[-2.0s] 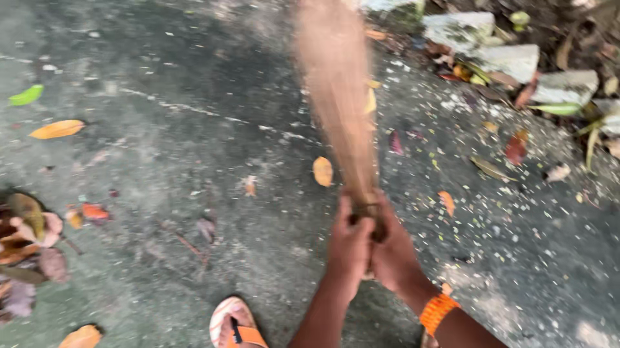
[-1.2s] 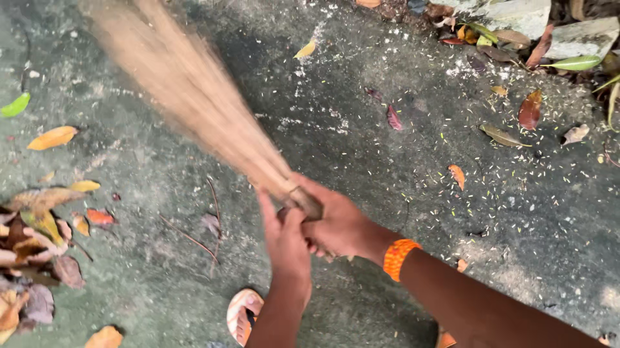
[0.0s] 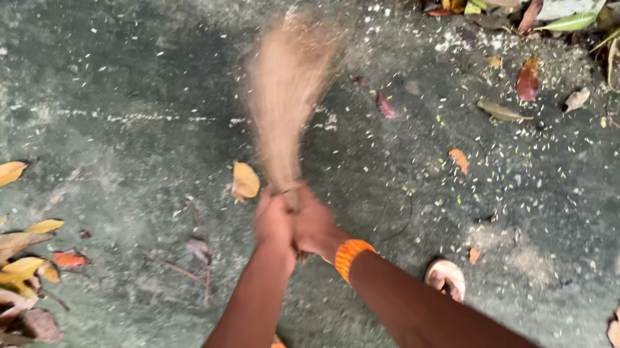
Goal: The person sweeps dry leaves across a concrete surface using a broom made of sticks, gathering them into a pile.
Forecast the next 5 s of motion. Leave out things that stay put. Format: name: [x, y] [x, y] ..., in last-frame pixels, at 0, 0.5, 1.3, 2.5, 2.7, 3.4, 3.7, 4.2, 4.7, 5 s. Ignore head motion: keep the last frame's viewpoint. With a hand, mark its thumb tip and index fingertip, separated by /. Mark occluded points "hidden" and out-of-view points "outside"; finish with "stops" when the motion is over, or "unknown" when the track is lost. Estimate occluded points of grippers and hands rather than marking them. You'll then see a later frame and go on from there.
stick broom: [283, 121] [585, 112] [598, 83] [264, 157] [79, 203] [145, 190] [50, 186] [560, 191] [158, 186] [230, 118]
round yellow-orange leaf: [245, 180] [245, 180] [245, 180] [245, 180] [245, 180] [245, 180] [245, 180] [245, 180] [222, 175] hidden
red-brown leaf: [527, 79] [527, 79] outside hidden hidden hidden hidden hidden hidden hidden
small orange leaf: [459, 160] [459, 160] [459, 160] [459, 160] [459, 160] [459, 160] [459, 160] [459, 160] [364, 36] [345, 16]
left hand: [291, 195]/[283, 176] [519, 180]/[502, 165] [554, 154]/[542, 145] [278, 235]/[280, 226] [174, 248]/[174, 237] [185, 269]/[190, 251] [198, 246]/[178, 239] [478, 272]/[470, 244] [272, 264]/[251, 247] [258, 238]/[251, 208]
right hand: [284, 214]/[293, 180] [499, 183]/[511, 172] [530, 169]/[560, 145] [268, 256]/[286, 209] [173, 274]/[161, 222] [166, 294]/[179, 254] [188, 281]/[181, 223] [430, 266]/[459, 242] [265, 285]/[263, 236] [242, 259]/[264, 207]

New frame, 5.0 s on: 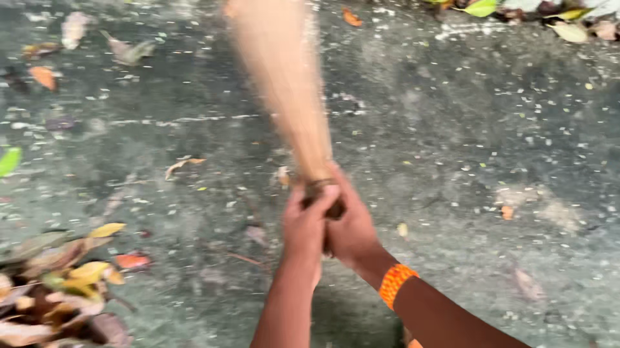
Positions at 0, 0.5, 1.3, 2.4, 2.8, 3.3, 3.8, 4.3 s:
stick broom: [291, 87] outside outside [35, 25] outside outside outside outside
left hand: [327, 190]/[310, 173] [50, 301]/[45, 306] outside [76, 83]/[89, 83] outside outside outside outside
right hand: [309, 218]/[321, 171] [44, 332]/[39, 285] outside [74, 104]/[81, 99] outside outside outside outside

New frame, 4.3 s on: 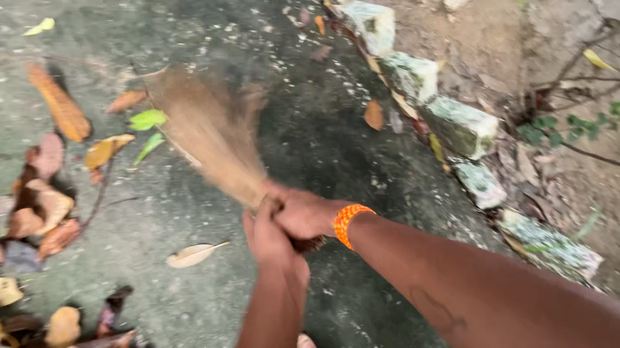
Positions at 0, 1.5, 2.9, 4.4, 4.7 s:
stick broom: [221, 145] [293, 7] outside outside outside
left hand: [271, 199]/[253, 197] [299, 58]/[283, 57] [55, 7]/[46, 76] outside outside
right hand: [269, 213]/[262, 182] [295, 76]/[291, 64] [96, 27]/[41, 35] outside outside

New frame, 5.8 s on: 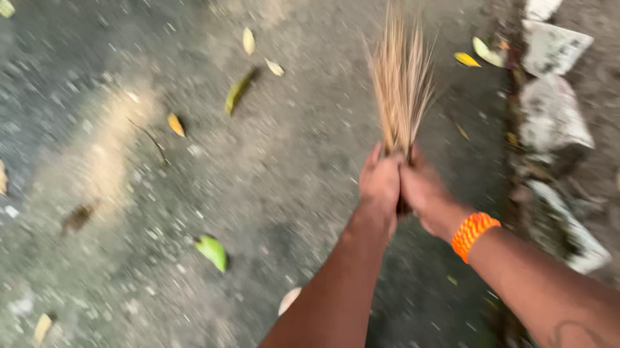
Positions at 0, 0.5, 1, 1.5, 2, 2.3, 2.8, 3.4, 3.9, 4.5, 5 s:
stick broom: [399, 97] [92, 166] [126, 239] [199, 3] [95, 160] [38, 26] outside outside outside outside outside
left hand: [392, 158]/[368, 145] [232, 181]/[200, 198] [216, 228]/[206, 246] [259, 58]/[243, 63] [216, 122]/[202, 146] [141, 48]/[127, 63] [12, 215]/[14, 226] outside outside outside outside
right hand: [393, 161]/[394, 139] [232, 201]/[194, 165] [226, 229]/[218, 226] [255, 88]/[249, 52] [229, 137]/[213, 136] [158, 74]/[145, 43] [40, 228]/[23, 221] outside outside outside outside

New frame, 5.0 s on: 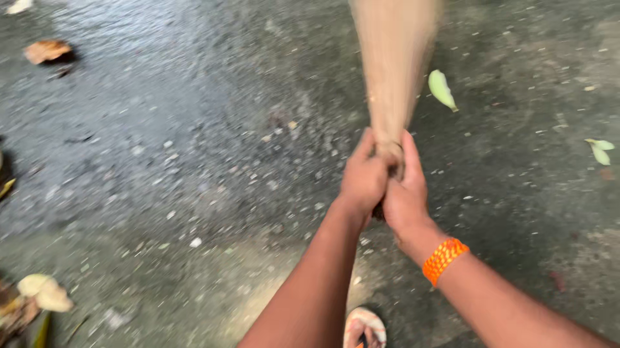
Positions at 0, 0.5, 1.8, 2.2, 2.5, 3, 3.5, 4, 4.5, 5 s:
stick broom: [392, 72] [208, 161] outside outside outside outside outside outside outside outside
left hand: [385, 157]/[372, 130] [310, 179]/[293, 171] [151, 15]/[136, 37] [105, 127]/[104, 150] [143, 27]/[123, 55] [244, 12]/[232, 22] outside [34, 22]/[41, 47] outside outside
right hand: [365, 166]/[384, 128] [320, 199]/[298, 171] [151, 32]/[145, 4] [103, 130]/[88, 131] [135, 24]/[120, 2] [227, 3]/outside outside [29, 32]/[34, 36] outside outside

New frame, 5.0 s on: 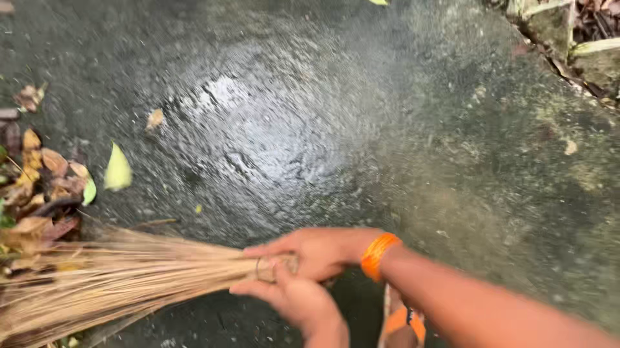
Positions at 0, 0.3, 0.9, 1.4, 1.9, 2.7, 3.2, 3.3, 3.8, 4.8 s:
stick broom: [150, 276] [289, 43] [165, 197] [207, 69] outside outside outside [58, 38] outside outside
pale green leaf: [117, 168] [99, 186] [99, 186] [99, 186] [99, 186] [99, 186] [99, 186] [99, 186] [99, 186] hidden
left hand: [277, 265]/[243, 281] [385, 129]/[344, 124] [293, 177]/[264, 197] [229, 123]/[225, 122] [89, 37]/[86, 91] outside/[21, 25] outside/[148, 10] [151, 42]/[143, 70] outside outside
right hand: [279, 283]/[247, 257] [382, 156]/[369, 110] [298, 191]/[269, 173] [220, 139]/[230, 119] [100, 57]/[68, 46] outside [149, 5]/outside [136, 43]/[128, 44] outside outside

